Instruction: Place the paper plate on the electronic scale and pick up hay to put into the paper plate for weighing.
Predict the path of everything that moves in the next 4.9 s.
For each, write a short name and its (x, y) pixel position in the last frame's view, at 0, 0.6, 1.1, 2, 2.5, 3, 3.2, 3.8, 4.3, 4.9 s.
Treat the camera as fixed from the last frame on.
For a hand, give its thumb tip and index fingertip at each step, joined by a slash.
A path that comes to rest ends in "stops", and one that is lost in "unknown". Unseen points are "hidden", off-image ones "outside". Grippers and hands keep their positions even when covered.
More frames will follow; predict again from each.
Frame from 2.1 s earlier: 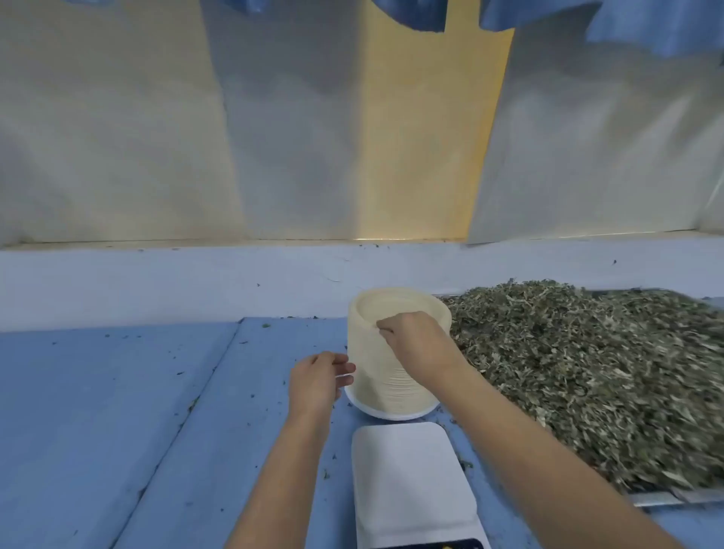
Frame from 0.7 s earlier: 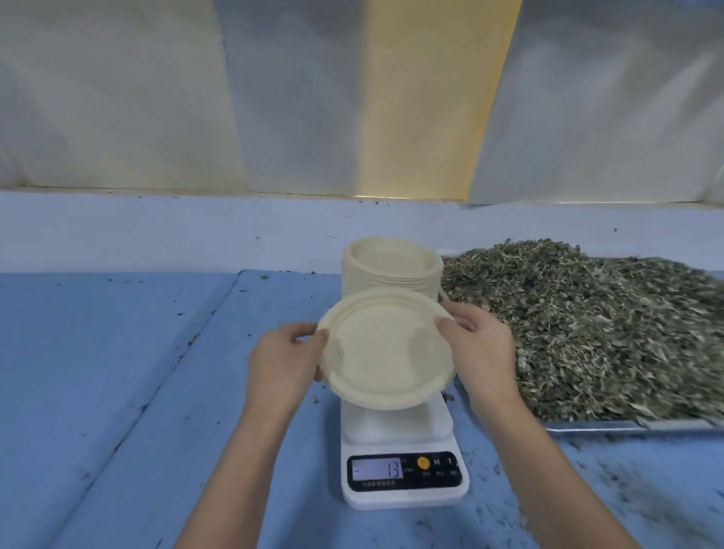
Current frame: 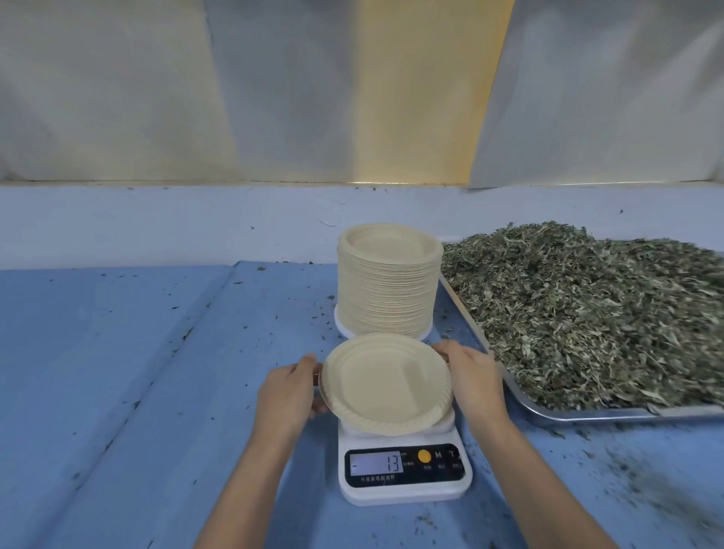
handful of dried hay: hidden hidden hidden (529, 336) (529, 321) (474, 296) (421, 320) (382, 371) (389, 382) (389, 382)
left hand: (308, 356)/(330, 373) (368, 314)/(393, 317) (464, 317)/(491, 327) (486, 319)/(485, 312) (496, 304)/(518, 300) (402, 293)/(419, 293) (343, 301)/(359, 297) (315, 314)/(336, 301) (321, 315)/(342, 303) (363, 306)/(391, 304)
right hand: (442, 343)/(440, 363) (497, 319)/(479, 305) (520, 375)/(481, 341) (534, 331)/(529, 318) (546, 314)/(546, 294) (472, 293)/(469, 281) (419, 312)/(407, 293) (368, 380)/(356, 353) (407, 336)/(381, 323) (400, 309)/(390, 287)

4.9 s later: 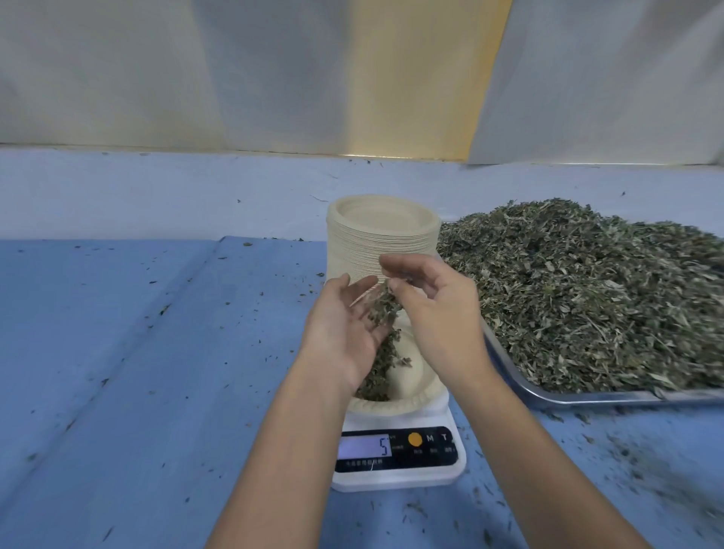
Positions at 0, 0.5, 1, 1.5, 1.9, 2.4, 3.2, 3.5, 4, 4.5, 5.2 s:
pinch of dried hay: hidden hidden hidden hidden hidden hidden (460, 297) (406, 323) hidden hidden hidden
left hand: (352, 278)/(383, 277) (373, 287)/(386, 281) (366, 273)/(381, 262) (390, 280)/(413, 270) (483, 308)/(507, 298) (485, 328)/(508, 316) (414, 279)/(436, 270) (346, 276)/(364, 263) (348, 280)/(368, 262) (350, 282)/(368, 265) (370, 279)/(389, 263)
right hand: (393, 282)/(382, 256) (384, 286)/(380, 266) (401, 300)/(385, 283) (447, 294)/(428, 275) (498, 328)/(488, 330) (498, 343)/(502, 353) (461, 296)/(460, 290) (403, 319)/(403, 317) (387, 306)/(389, 309) (387, 291)/(389, 301) (403, 290)/(400, 295)

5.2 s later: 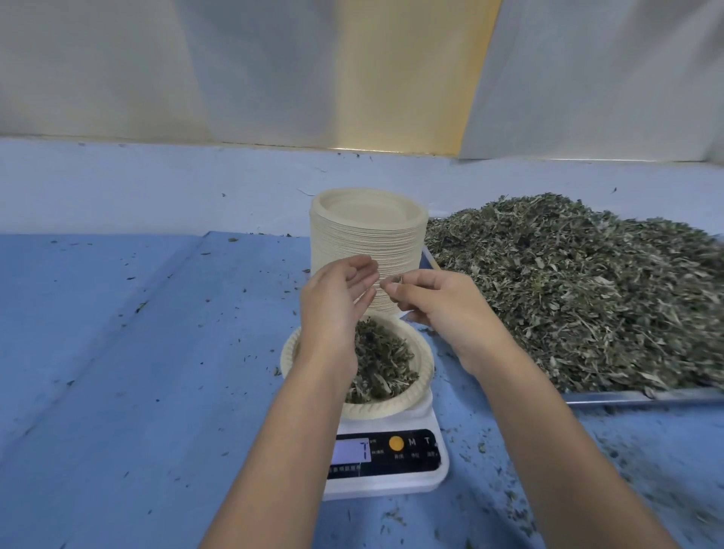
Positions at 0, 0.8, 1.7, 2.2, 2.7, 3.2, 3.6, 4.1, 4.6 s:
beige paper plate: (358, 364) (358, 364) (361, 363) (355, 354) (231, 326) (222, 306) (243, 268) (255, 251) (262, 242)
handful of dried hay: (365, 362) (365, 362) (361, 359) (358, 350) (236, 322) (227, 303) (246, 266) (258, 248) (265, 239)
left hand: (352, 274)/(371, 257) (439, 283)/(462, 272) (291, 306)/(305, 291) (291, 325)/(292, 296) (155, 327)/(152, 295) (172, 325)/(166, 311) (211, 290)/(218, 275) (230, 263)/(232, 256) (246, 252)/(253, 246)
right hand: (386, 286)/(383, 291) (488, 285)/(481, 286) (415, 306)/(400, 289) (415, 300)/(395, 282) (308, 296)/(299, 276) (224, 334)/(214, 332) (246, 287)/(245, 286) (246, 262)/(246, 259) (253, 249)/(250, 246)

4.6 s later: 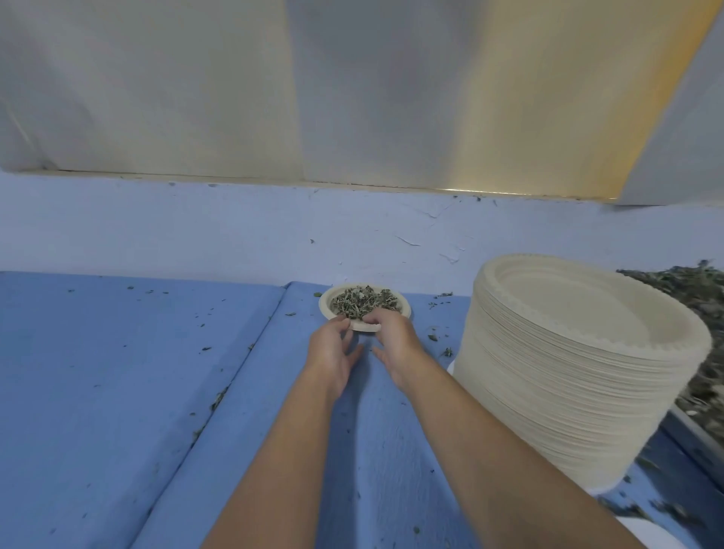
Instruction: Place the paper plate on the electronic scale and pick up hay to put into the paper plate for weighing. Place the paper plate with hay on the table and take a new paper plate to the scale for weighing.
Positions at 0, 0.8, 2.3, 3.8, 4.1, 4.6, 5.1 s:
beige paper plate: (590, 306) (590, 306) (617, 281) outside outside outside outside
left hand: (349, 325)/(354, 315) (371, 324)/(391, 309) (513, 395)/(537, 358) (479, 490)/outside (480, 514)/outside (660, 490)/(665, 524) outside
right hand: (360, 323)/(359, 322) (365, 306)/(359, 322) (615, 334)/(574, 296) outside outside outside outside

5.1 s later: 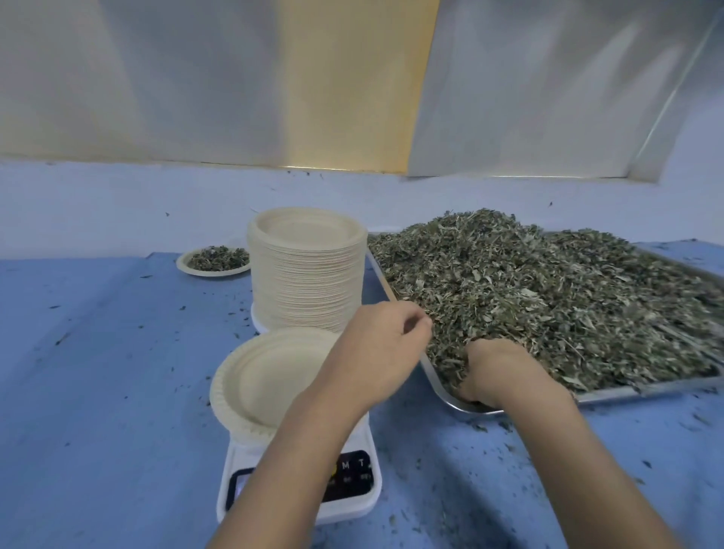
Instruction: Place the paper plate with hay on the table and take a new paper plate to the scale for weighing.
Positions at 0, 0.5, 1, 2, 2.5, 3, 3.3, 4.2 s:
handful of dried hay: hidden hidden hidden (457, 321) (446, 315) (441, 306) (433, 297) (289, 311)
left hand: (428, 314)/(434, 331) (417, 317)/(430, 329) (415, 319)/(424, 336) (433, 292)/(437, 308) (421, 286)/(438, 302) (412, 278)/(437, 287) (403, 271)/(427, 276) (265, 269)/(308, 277)
right hand: (468, 385)/(472, 363) (456, 352)/(425, 322) (455, 373)/(441, 371) (448, 312)/(444, 292) (477, 282)/(460, 262) (486, 298)/(468, 282) (475, 289)/(463, 271) (321, 290)/(307, 284)

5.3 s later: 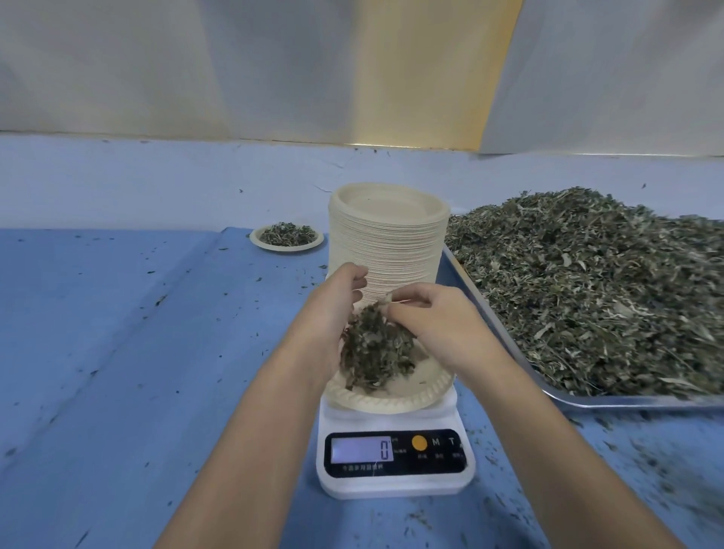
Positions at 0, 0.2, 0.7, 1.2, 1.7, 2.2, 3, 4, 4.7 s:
small dried leaf: hidden hidden (455, 332) (472, 307) (487, 284) hidden hidden hidden hidden
small clump of dried hay: hidden hidden hidden hidden hidden hidden hidden (532, 296) (514, 284)
left hand: (369, 269)/(381, 279) (360, 260)/(374, 265) (378, 265)/(402, 263) (414, 250)/(439, 247) (443, 253)/(470, 250) (495, 270)/(523, 272) (491, 281)/(516, 279) (508, 282)/(531, 288) (495, 260)/(527, 265)
right hand: (378, 302)/(381, 303) (406, 284)/(393, 285) (481, 292)/(456, 277) (452, 327)/(454, 339) (511, 287)/(494, 272) (536, 344)/(535, 326) (544, 342)/(520, 340) (532, 278)/(543, 261) (512, 278)/(516, 255)

